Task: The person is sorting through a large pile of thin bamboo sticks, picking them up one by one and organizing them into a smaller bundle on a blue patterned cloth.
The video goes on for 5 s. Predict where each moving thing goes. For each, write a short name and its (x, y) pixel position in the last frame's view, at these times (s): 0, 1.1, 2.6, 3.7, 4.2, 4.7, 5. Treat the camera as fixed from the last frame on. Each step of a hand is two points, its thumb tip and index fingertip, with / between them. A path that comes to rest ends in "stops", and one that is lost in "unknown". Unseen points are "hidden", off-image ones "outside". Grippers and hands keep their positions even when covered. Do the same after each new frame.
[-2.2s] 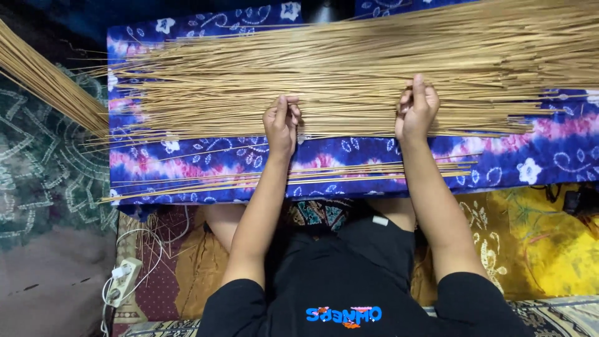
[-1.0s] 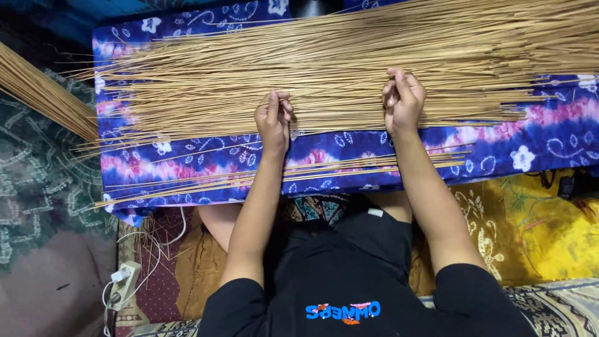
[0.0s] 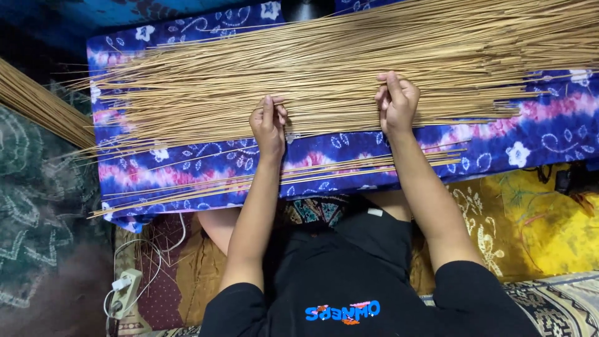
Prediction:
right hand: (394, 72)/(382, 76) (390, 77)/(378, 74) (383, 81)/(375, 77) (378, 78)/(373, 85) (375, 78)/(367, 83) (378, 80)/(369, 82) (378, 84)/(369, 75)

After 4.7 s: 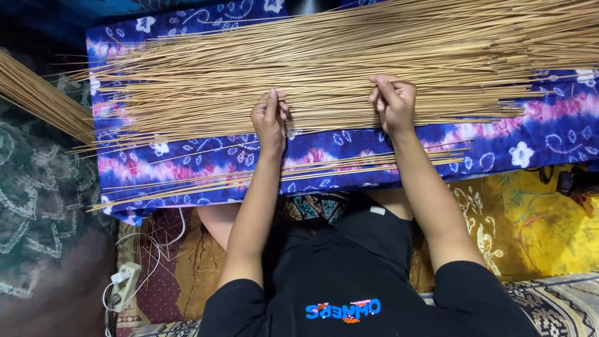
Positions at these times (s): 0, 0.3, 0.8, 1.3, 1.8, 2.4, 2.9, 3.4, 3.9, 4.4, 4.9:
thin bamboo stick: (281, 94) (282, 94) (281, 94) (283, 96) (283, 97) (287, 98) (282, 98) (269, 100) (277, 99) (282, 99) (270, 101)
left hand: (271, 91)/(283, 95) (272, 92)/(284, 95) (272, 93)/(284, 96) (272, 94)/(285, 97) (273, 94)/(286, 97) (279, 95)/(289, 99) (268, 97)/(280, 99) (247, 99)/(258, 99) (260, 97)/(271, 99) (276, 98)/(285, 98) (278, 98)/(288, 98)
right hand: (382, 79)/(372, 80) (381, 82)/(373, 73) (381, 76)/(371, 80) (380, 79)/(375, 76) (378, 80)/(372, 83) (378, 79)/(367, 86) (389, 79)/(375, 84) (410, 73)/(390, 81) (413, 71)/(389, 73) (391, 74)/(371, 79) (367, 86)/(355, 88)

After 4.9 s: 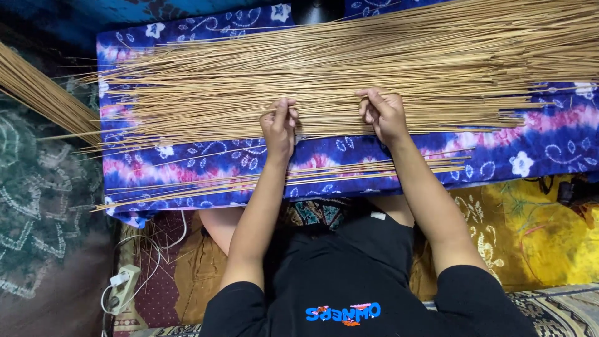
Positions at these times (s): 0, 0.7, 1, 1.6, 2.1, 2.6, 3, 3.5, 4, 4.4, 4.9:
thin bamboo stick: (274, 103) (278, 98) (287, 98) (288, 93) (276, 115) (279, 124) (283, 128) (292, 133) (298, 138) (296, 166) hidden
left hand: (282, 100)/(292, 101) (270, 97)/(281, 98) (279, 98)/(291, 97) (286, 93)/(296, 93) (268, 113)/(282, 113) (278, 120)/(291, 122) (287, 125)/(299, 126) (295, 129)/(306, 130) (299, 136)/(311, 136) (295, 163)/(309, 165) (319, 177)/(314, 162)
right hand: (370, 89)/(358, 90) (417, 75)/(397, 73) (412, 75)/(395, 76) (397, 76)/(382, 80) (406, 96)/(391, 98) (419, 108)/(411, 110) (401, 113)/(392, 113) (426, 114)/(414, 114) (403, 138)/(406, 124) (392, 148)/(390, 145) (380, 167)/(384, 155)

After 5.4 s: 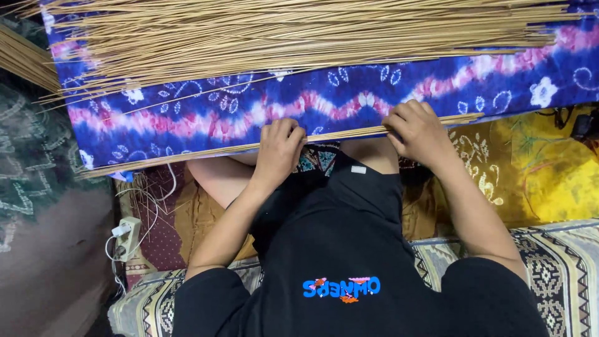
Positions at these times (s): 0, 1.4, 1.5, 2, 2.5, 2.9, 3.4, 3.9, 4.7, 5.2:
small bundle of bamboo sticks: (283, 142) (287, 112) (279, 114) (273, 119) (289, 113) (284, 115) (277, 114) (273, 120) stops
thin bamboo stick: hidden hidden hidden hidden hidden hidden hidden hidden (282, 35) outside
left hand: (306, 139)/(302, 135) (367, 109)/(349, 105) (368, 110)/(349, 105) (349, 117)/(341, 106) (302, 115)/(294, 115) (294, 114)/(291, 114) (296, 119)/(294, 108) (312, 85)/(309, 77) (296, 34)/(300, 24) (295, 17)/outside
right hand: (387, 135)/(388, 123) (526, 75)/(455, 45) (493, 83)/(472, 42) (404, 101)/(396, 96) (403, 107)/(399, 88) (400, 104)/(396, 93) (395, 105)/(401, 85) (362, 74)/(364, 66) (380, 34)/(377, 8) outside

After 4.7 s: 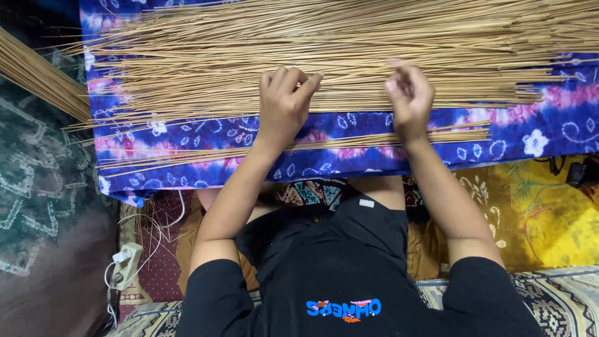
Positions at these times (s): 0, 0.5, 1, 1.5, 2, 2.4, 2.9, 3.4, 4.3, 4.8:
thin bamboo stick: (304, 81) (282, 45) (296, 69) (296, 71) (294, 71) (293, 72) (287, 70) stops
left hand: (316, 81)/(321, 74) (316, 67)/(296, 35) (312, 67)/(319, 64) (313, 69)/(318, 69) (303, 68)/(313, 63) (309, 69)/(317, 65) (288, 64)/(309, 64) (294, 64)/(316, 67) (297, 66)/(311, 66) (297, 66)/(310, 68)
right hand: (388, 84)/(386, 63) (416, 31)/(400, 31) (390, 44)/(378, 54) (383, 54)/(372, 60) (389, 53)/(378, 52) (380, 61)/(370, 57) (398, 50)/(385, 54) (383, 60)/(370, 62) (400, 46)/(390, 47) (384, 60)/(375, 60)

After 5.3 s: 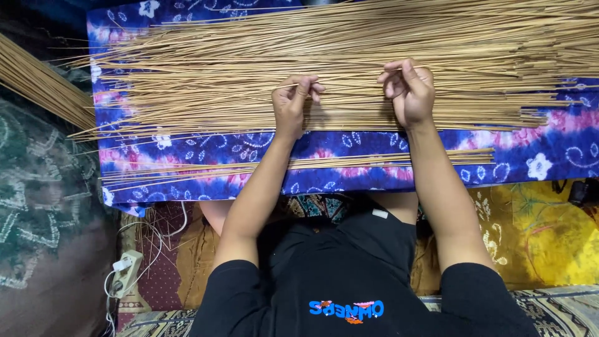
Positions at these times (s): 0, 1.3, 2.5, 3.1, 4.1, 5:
thin bamboo stick: (298, 83) (302, 89) (297, 82) (300, 85) (302, 89) (306, 93)
left hand: (307, 78)/(318, 80) (318, 83)/(326, 78) (299, 79)/(312, 76) (302, 80)/(316, 79) (307, 82)/(320, 81) (314, 87)/(325, 86)
right hand: (408, 61)/(388, 64) (398, 69)/(382, 69) (408, 71)/(392, 73) (399, 70)/(382, 74) (411, 72)/(395, 73) (399, 74)/(381, 77)

